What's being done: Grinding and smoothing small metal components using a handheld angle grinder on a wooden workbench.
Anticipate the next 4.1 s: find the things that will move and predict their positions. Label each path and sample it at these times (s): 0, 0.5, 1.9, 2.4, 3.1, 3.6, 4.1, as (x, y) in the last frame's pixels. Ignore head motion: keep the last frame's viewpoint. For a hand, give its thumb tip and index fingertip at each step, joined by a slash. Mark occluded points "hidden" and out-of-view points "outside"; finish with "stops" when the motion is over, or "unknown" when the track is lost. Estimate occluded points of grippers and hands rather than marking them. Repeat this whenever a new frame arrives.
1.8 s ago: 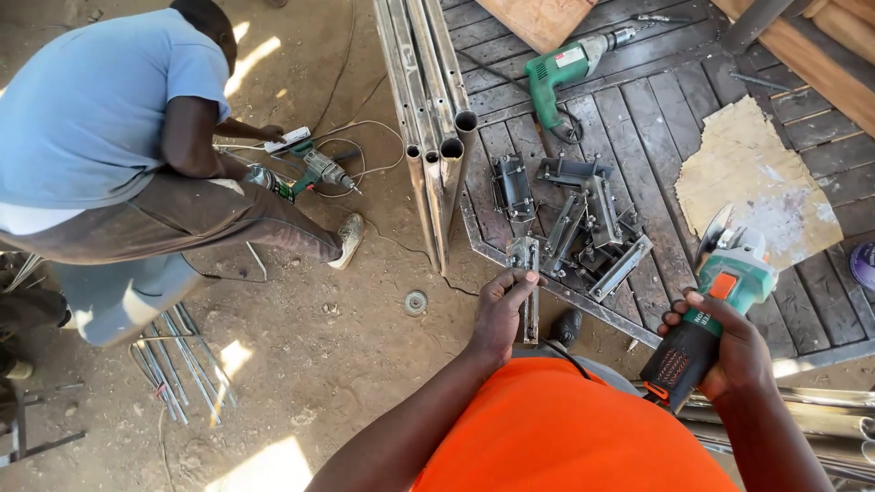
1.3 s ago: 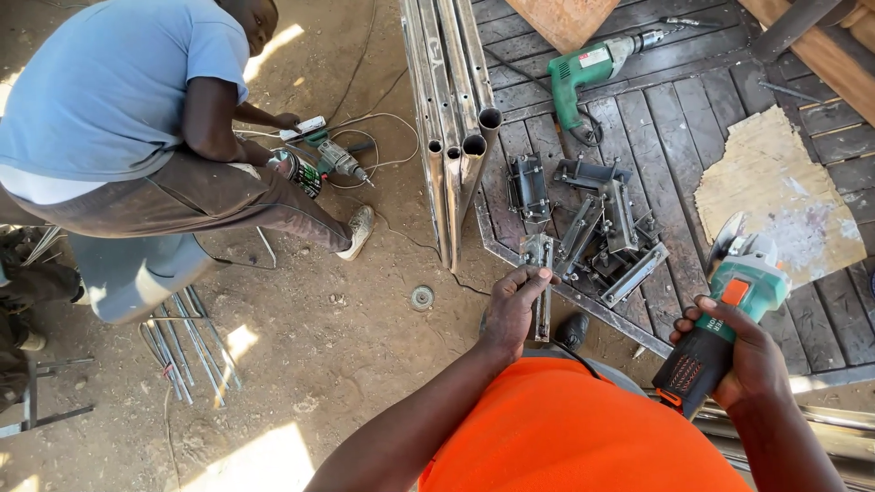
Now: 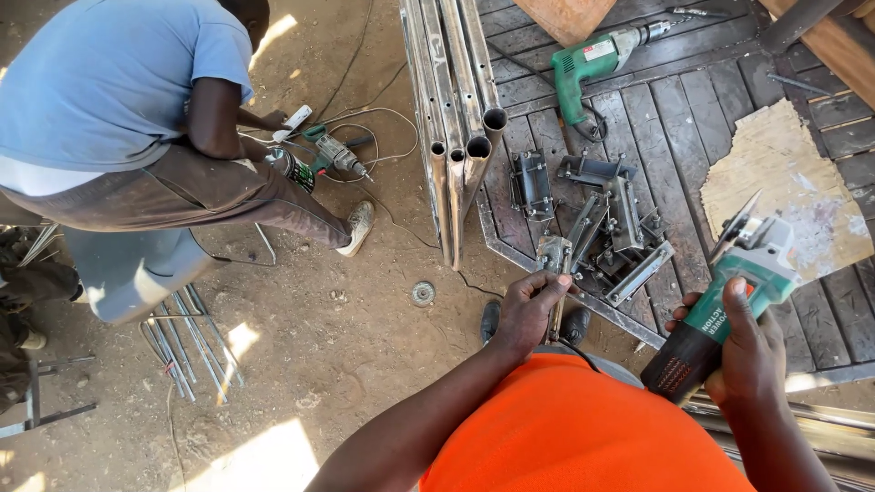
green and black angle grinder: (725, 309) (719, 303) (705, 302) (729, 314) (729, 305) (705, 280) (708, 283)
metal bracket with bolts: (554, 282) (548, 276) (559, 256) (595, 263) (604, 288) (592, 294) (600, 283)
left hand: (567, 277)/(575, 292) (560, 273)/(570, 288) (562, 253)/(555, 210) (587, 247)/(588, 231) (622, 277)/(647, 276) (616, 296)/(605, 282) (619, 290)/(626, 273)
right hand: (732, 281)/(719, 284) (747, 269)/(714, 280) (692, 301)/(679, 290) (696, 313)/(685, 292) (685, 300)/(701, 304) (670, 275)/(697, 294) (670, 297)/(703, 315)

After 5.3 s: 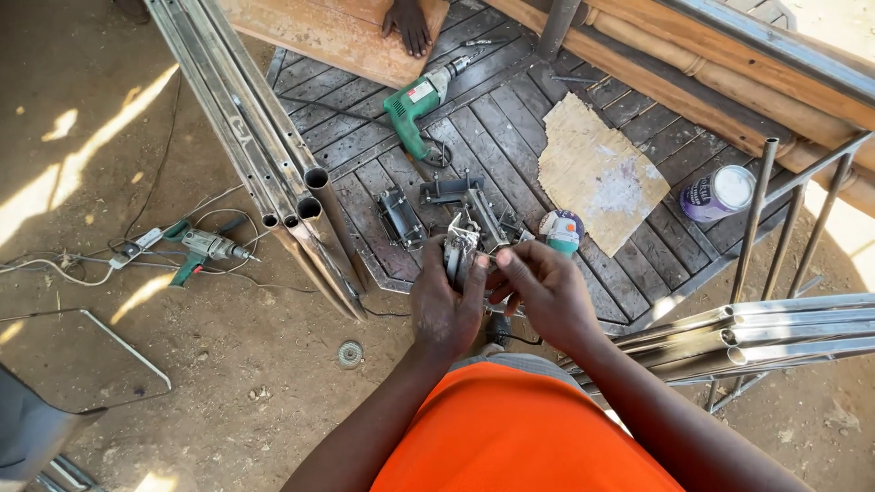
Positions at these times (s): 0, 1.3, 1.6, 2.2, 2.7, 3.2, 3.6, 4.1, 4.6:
metal bracket with bolts: (461, 257) (480, 249) (479, 250) (469, 249) (466, 246) (463, 245) (460, 239) (454, 238) (469, 221)
left hand: (486, 259)/(458, 243) (507, 256)/(471, 238) (504, 256)/(467, 235) (493, 253)/(458, 234) (487, 254)/(458, 241) (484, 250)/(458, 239) (491, 240)/(461, 237) (483, 232)/(451, 236) (507, 217)/(459, 213)
right hand: (503, 254)/(494, 262) (518, 253)/(511, 251) (519, 248)/(516, 246) (513, 238)/(499, 255) (503, 258)/(502, 237) (517, 240)/(499, 253) (496, 264)/(487, 290) (498, 286)/(496, 275) (514, 253)/(501, 264)

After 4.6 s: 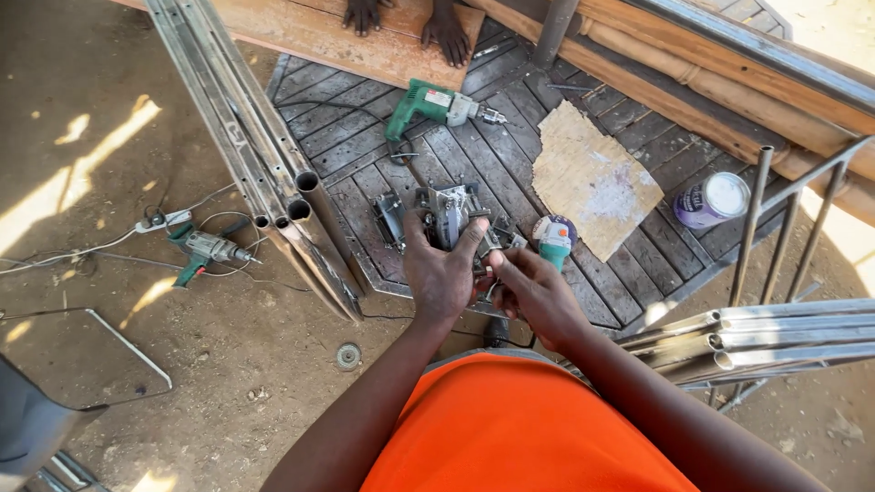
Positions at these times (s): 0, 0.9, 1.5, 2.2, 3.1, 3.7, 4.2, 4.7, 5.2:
metal bracket with bolts: (453, 223) (441, 228) (435, 226) (434, 231) (433, 239) (433, 247) (434, 242) (433, 241) (462, 273)
left hand: (487, 218)/(442, 215) (472, 224)/(435, 226) (469, 227)/(432, 227) (462, 221)/(411, 229) (463, 233)/(422, 241) (457, 242)/(444, 252) (460, 238)/(438, 242) (455, 234)/(428, 235) (451, 254)/(467, 238)
right hand: (496, 254)/(484, 264) (472, 279)/(476, 262) (475, 274)/(478, 261) (484, 271)/(482, 261) (488, 270)/(487, 275) (483, 282)/(484, 279) (482, 286)/(484, 279) (488, 275)/(493, 281) (515, 242)/(510, 252)

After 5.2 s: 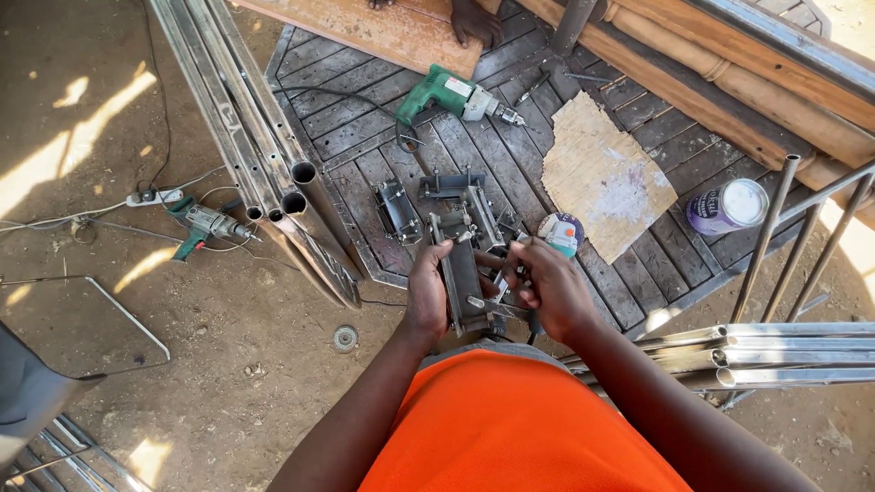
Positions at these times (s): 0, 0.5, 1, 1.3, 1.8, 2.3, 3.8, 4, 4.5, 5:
metal bracket with bolts: (462, 276) (470, 269) (478, 262) (477, 264) (470, 263) (475, 262) (440, 268) (448, 268) (442, 268) (442, 274)
left hand: (451, 255)/(469, 238) (472, 239)/(468, 223) (477, 241)/(470, 225) (483, 239)/(479, 227) (469, 234)/(462, 219) (472, 236)/(466, 222) (407, 223)/(424, 221) (425, 222)/(432, 217) (405, 222)/(427, 221) (414, 218)/(424, 214)
right hand: (519, 249)/(514, 258) (492, 251)/(481, 239) (511, 223)/(494, 233) (502, 222)/(487, 226) (492, 242)/(479, 232) (502, 223)/(483, 223) (485, 309)/(476, 325) (481, 288)/(472, 315) (486, 315)/(478, 329) (472, 287)/(466, 314)

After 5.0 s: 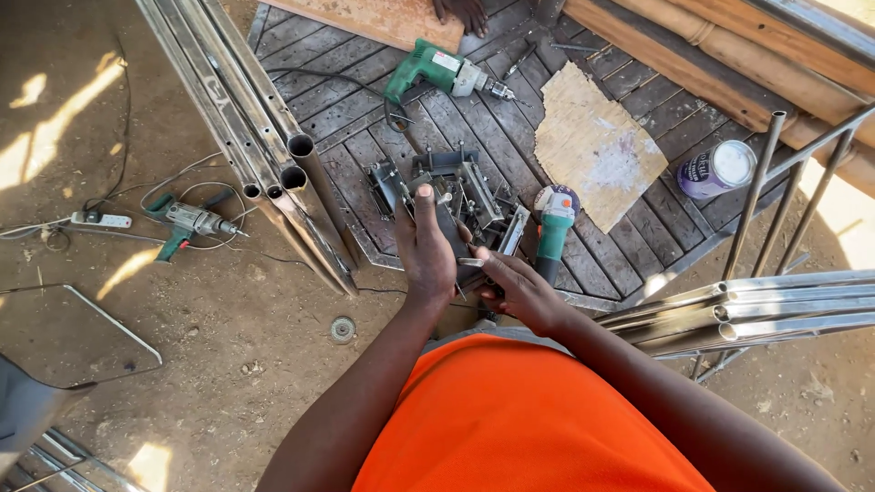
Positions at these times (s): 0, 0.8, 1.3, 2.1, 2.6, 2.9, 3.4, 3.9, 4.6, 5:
metal bracket with bolts: (450, 243) (434, 248) (484, 227) (572, 190) (554, 210) (544, 220) (550, 233) (553, 233) (540, 240) (540, 234)
broken plywood sheet: (596, 146) (596, 146) (596, 146) (582, 106) (669, 69) (633, 133) (625, 135) stops
small metal nuts: hidden hidden hidden hidden hidden hidden hidden (676, 73) (669, 54) (669, 54)
left hand: (419, 187)/(427, 185) (402, 195)/(418, 196) (467, 182)/(481, 198) (556, 146)/(563, 168) (535, 164)/(546, 188) (526, 178)/(535, 197) (533, 191)/(536, 211) (536, 191)/(542, 213) (522, 199)/(530, 216) (523, 192)/(531, 210)
right hand: (482, 254)/(477, 282) (469, 262)/(459, 281) (578, 213)/(574, 205) (630, 137)/(639, 150) (662, 118)/(663, 115) (641, 202)/(634, 195) (641, 153)/(635, 151) (635, 165)/(631, 159) (666, 145)/(666, 143) (694, 123)/(682, 133)

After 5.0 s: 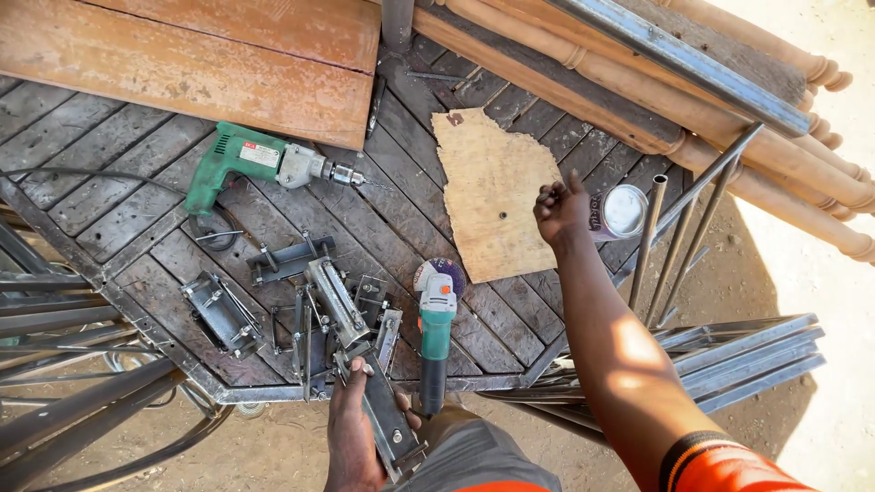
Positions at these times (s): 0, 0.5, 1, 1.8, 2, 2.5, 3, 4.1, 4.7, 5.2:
metal bracket with bolts: (383, 414) (385, 415) (403, 392) (386, 410) (385, 415) (376, 425) (385, 427) (378, 432) (353, 454) (335, 459)
purple paint can: (617, 213) (617, 213) (617, 213) (617, 213) (617, 213) (617, 213) (617, 213) (502, 191) (488, 202) (488, 202)
small metal nuts: (502, 215) (502, 215) (502, 215) (503, 218) (500, 216) (468, 201) (511, 212) hidden (485, 199) (472, 246)
left hand: (355, 358)/(374, 370) (359, 359)/(376, 372) (378, 336)/(394, 346) (362, 353)/(379, 365) (361, 358)/(377, 371) (356, 370)/(370, 373) (365, 370)/(380, 376) (358, 370)/(371, 386) (331, 395)/(348, 408) (306, 413)/(324, 383)
right hand: (576, 172)/(564, 188) (500, 207)/(514, 214) (508, 218)/(516, 213) (505, 216)/(515, 228) (501, 217)/(511, 226) (471, 200)/(495, 195) (520, 198)/(524, 206) (521, 210)/(525, 221) (497, 206)/(509, 178) (352, 444)/(340, 403)

